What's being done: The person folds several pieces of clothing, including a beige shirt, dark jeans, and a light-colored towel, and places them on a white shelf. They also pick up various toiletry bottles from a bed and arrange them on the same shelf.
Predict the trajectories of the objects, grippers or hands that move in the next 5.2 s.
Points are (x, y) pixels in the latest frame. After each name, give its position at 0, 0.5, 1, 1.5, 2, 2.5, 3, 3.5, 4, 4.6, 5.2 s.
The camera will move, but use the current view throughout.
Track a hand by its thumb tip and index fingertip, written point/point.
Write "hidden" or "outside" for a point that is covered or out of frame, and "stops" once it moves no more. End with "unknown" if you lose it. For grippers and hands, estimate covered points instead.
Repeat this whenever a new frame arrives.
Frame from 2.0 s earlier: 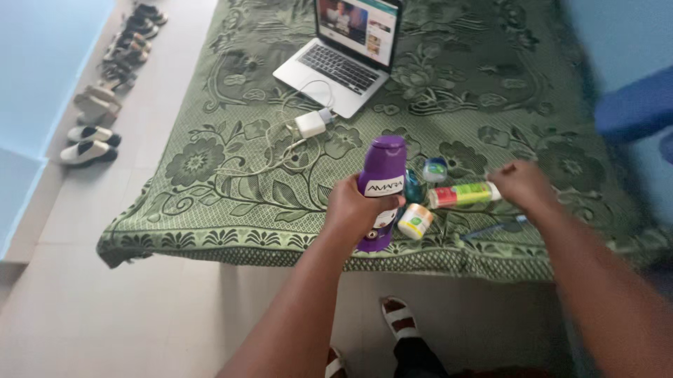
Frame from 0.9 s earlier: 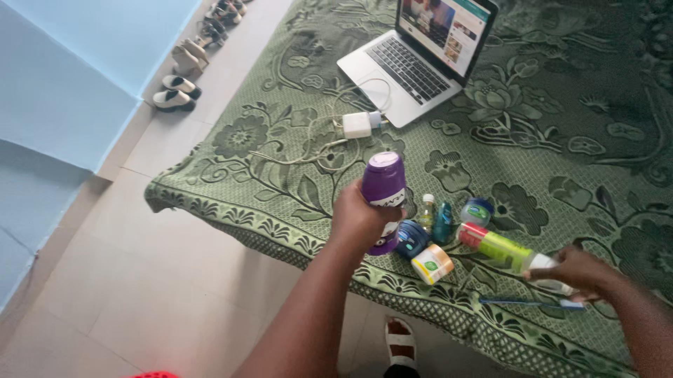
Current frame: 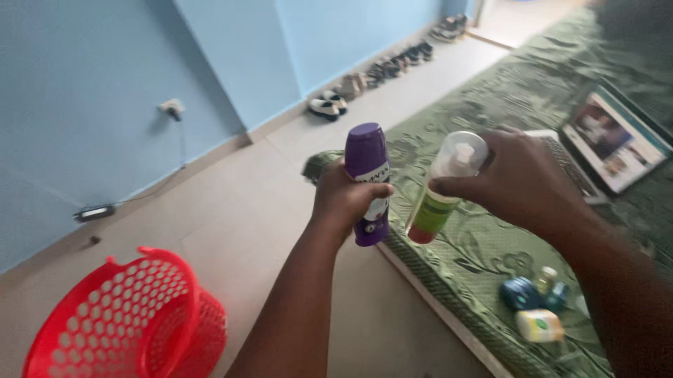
purple Amara lotion bottle: (368, 183) (42, 218) outside hidden hidden hidden hidden hidden hidden hidden hidden
clear pump bottle with green and red label: (444, 189) (127, 211) outside hidden hidden hidden hidden hidden hidden hidden hidden
left hand: (390, 192)/(380, 175) (77, 212)/(64, 192) outside unknown
right hand: (435, 187)/(459, 172) (67, 202)/(130, 169) outside unknown

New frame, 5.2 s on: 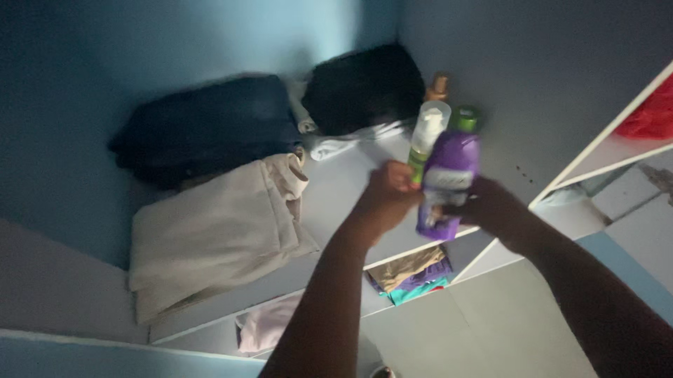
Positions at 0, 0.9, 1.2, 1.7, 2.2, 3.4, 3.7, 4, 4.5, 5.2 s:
purple Amara lotion bottle: (448, 185) (471, 169) (484, 166) (481, 166) (469, 160) (468, 158) (463, 156) (469, 153) (475, 129) (475, 129)
clear pump bottle with green and red label: (425, 144) (427, 144) (411, 152) (404, 152) (410, 135) (426, 118) (425, 118) (429, 117) (436, 94) (436, 94)
left hand: (425, 195)/(414, 175) (450, 151)/(414, 121) (426, 158)/(402, 128) (419, 158)/(403, 132) (421, 144)/(406, 119) (420, 142)/(415, 124) (426, 152)/(425, 141) (421, 140)/(421, 144) (421, 150)/(419, 138) (584, 183)/(565, 162)
right hand: (437, 209)/(440, 193) (462, 191)/(472, 182) (470, 188)/(486, 185) (464, 195)/(480, 189) (459, 218)/(475, 191) (464, 182)/(470, 187) (462, 182)/(467, 186) (468, 182)/(474, 189) (469, 196)/(483, 209) (619, 203)/(607, 193)

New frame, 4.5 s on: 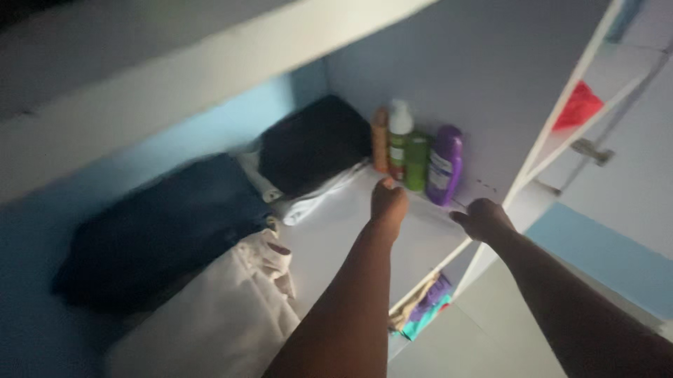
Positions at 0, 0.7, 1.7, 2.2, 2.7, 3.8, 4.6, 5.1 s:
left hand: (400, 187)/(394, 175) (569, 193)/(543, 175) unknown
right hand: (456, 217)/(472, 226) (604, 202)/(588, 194) unknown

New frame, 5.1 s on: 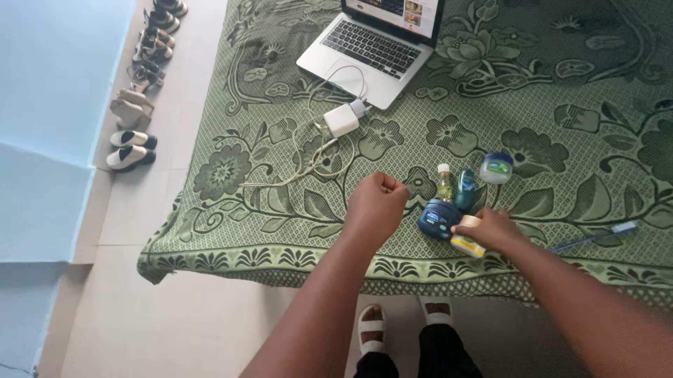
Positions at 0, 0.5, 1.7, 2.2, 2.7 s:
yellow jar with orange lid: (469, 236) (470, 251) (412, 216) (403, 219) (410, 224)
dark blue Vaseline jar: (439, 219) (439, 219) (442, 232) (451, 240) (459, 236)
left hand: (404, 190)/(397, 194) (420, 196)/(411, 199) (434, 240)/(394, 209) (424, 250)/(384, 204) (439, 242)/(409, 213)
right hand: (453, 230)/(478, 215) (458, 252)/(481, 236) (431, 240)/(429, 202) (446, 263)/(449, 228) (447, 217)/(449, 218)

